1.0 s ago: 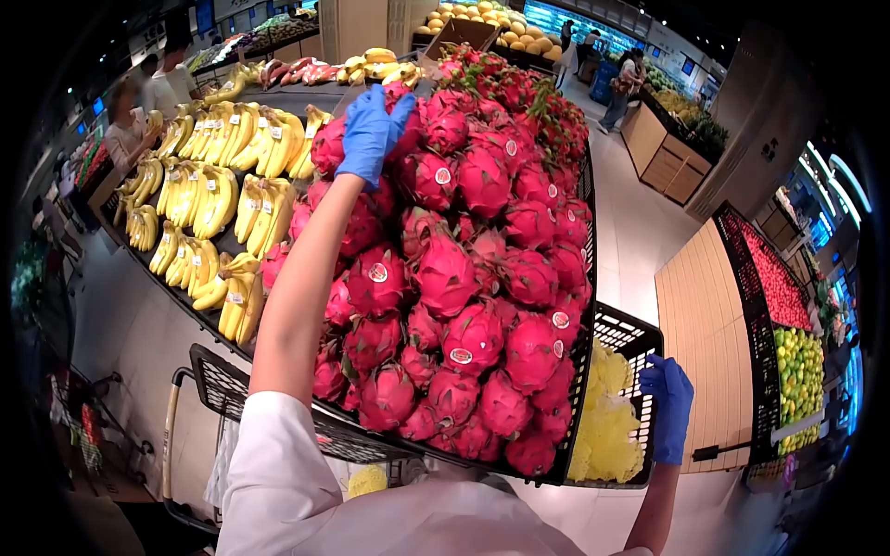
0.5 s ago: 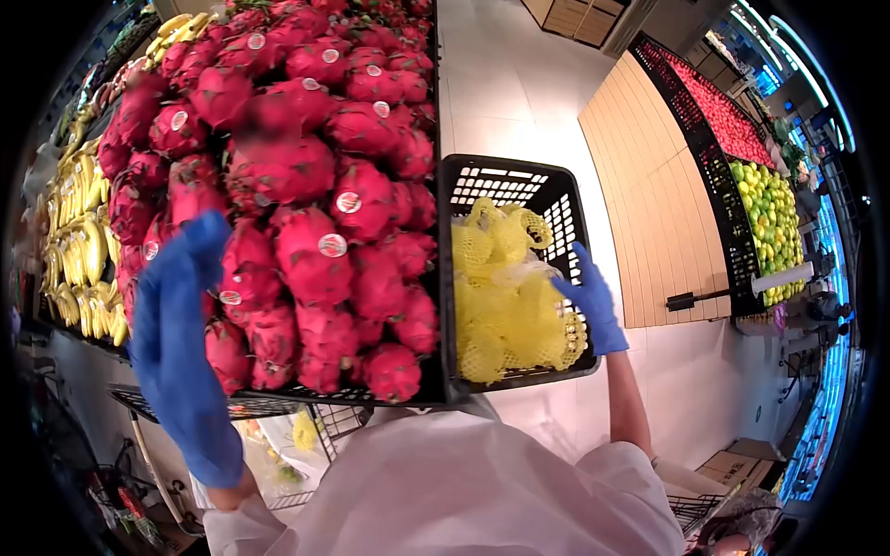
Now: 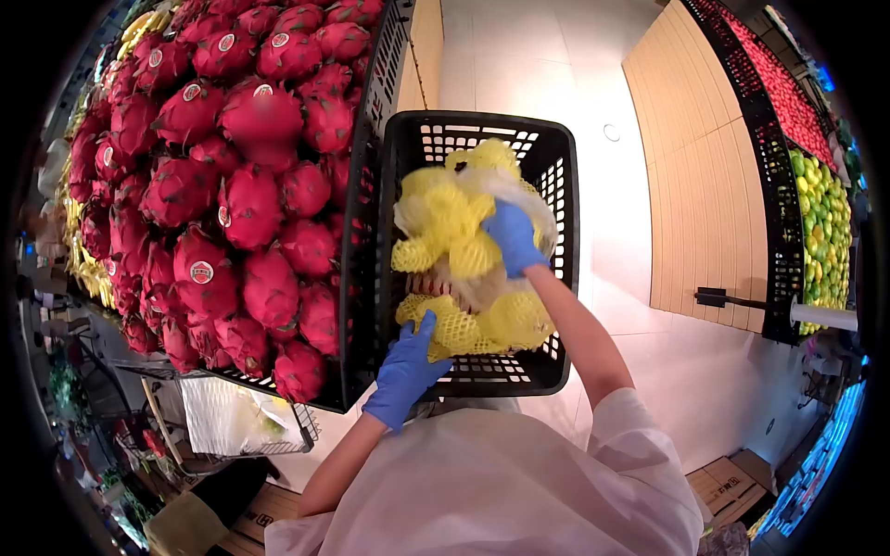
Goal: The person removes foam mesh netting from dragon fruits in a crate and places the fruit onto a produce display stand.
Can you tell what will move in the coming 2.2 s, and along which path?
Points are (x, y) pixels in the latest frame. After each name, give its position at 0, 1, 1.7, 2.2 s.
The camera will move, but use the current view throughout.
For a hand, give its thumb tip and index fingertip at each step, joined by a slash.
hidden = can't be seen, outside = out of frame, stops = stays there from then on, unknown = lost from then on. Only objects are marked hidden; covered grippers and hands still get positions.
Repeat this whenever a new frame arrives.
bunch of yellow foam nets: (456, 225) (478, 198) (490, 231) (490, 231)
left hand: (446, 366)/(426, 315) (477, 244)/(465, 206) (451, 291)/(450, 256) (547, 328)/(552, 311)
right hand: (485, 221)/(491, 200) (519, 295)/(522, 285) (450, 347)/(442, 322) (576, 379)/(567, 364)

